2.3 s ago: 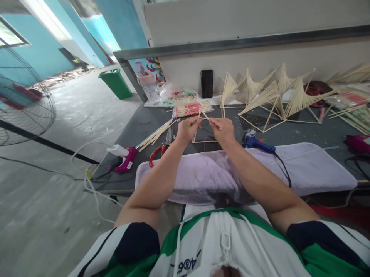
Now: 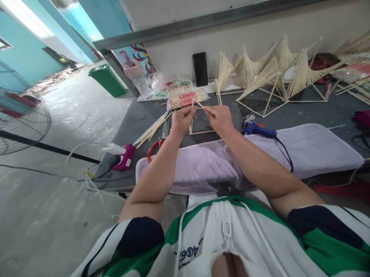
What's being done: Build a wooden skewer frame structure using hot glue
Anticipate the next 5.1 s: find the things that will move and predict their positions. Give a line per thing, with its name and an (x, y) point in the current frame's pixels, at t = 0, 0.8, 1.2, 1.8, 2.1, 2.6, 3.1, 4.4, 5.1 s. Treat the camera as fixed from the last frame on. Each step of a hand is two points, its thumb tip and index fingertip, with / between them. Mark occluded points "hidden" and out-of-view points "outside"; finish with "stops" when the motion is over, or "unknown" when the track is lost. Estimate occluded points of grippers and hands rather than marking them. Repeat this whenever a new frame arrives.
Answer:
wooden skewer frame with square base: (202, 117) (203, 117) (205, 118) (205, 118) (205, 118) (204, 120) (194, 120) (197, 115) (203, 117)
left hand: (194, 110)/(197, 118) (194, 110)/(197, 118) (182, 112)/(181, 102) (175, 125)/(177, 128) (194, 108)/(195, 110) (198, 112)/(200, 111) (183, 113)/(182, 114) (184, 122)/(181, 124) (192, 116)/(191, 119)
right hand: (205, 111)/(201, 109) (207, 111)/(202, 108) (230, 93)/(219, 83) (215, 138)/(209, 137) (207, 134)/(204, 131) (208, 134)/(206, 135) (211, 129)/(208, 131) (218, 123)/(218, 124) (220, 118)/(222, 119)

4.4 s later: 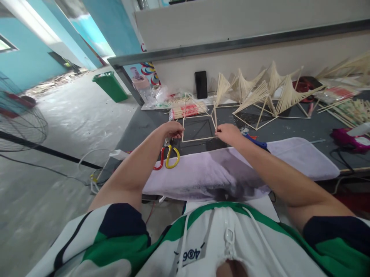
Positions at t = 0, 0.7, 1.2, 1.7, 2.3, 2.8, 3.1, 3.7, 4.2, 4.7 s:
wooden skewer frame with square base: (198, 126) (203, 128) (206, 125) (205, 126) (206, 120) stops
blue hot glue gun: (253, 140) (253, 140) (253, 140) (247, 138) (253, 102) (249, 109) (250, 108) (247, 108) (249, 109) (247, 140)
left hand: (186, 131)/(183, 134) (193, 126)/(192, 129) (210, 112)/(211, 109) (218, 118)/(215, 116) (221, 115)/(220, 118) stops
right hand: (217, 134)/(216, 134) (219, 130)/(221, 130) (259, 136)/(253, 129) (252, 144)/(248, 134) (244, 111)/(242, 114) (239, 117)/(240, 122) (239, 117)/(241, 123) (238, 115)/(244, 125) (240, 117)/(243, 125) (253, 146)/(248, 136)

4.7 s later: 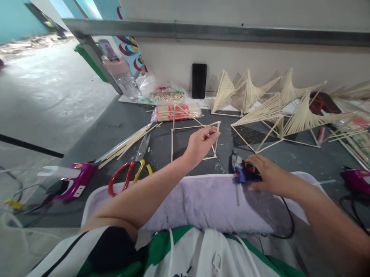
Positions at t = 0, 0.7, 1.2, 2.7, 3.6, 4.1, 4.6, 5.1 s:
left hand: (219, 135)/(217, 139) (221, 135)/(217, 141) (220, 135)/(216, 141) (220, 134)/(215, 141) (205, 146)/(207, 148) (203, 158)/(205, 160) stops
right hand: (250, 178)/(246, 163) (217, 124)/(214, 125) (216, 123)/(213, 125) (219, 124)/(213, 124) stops

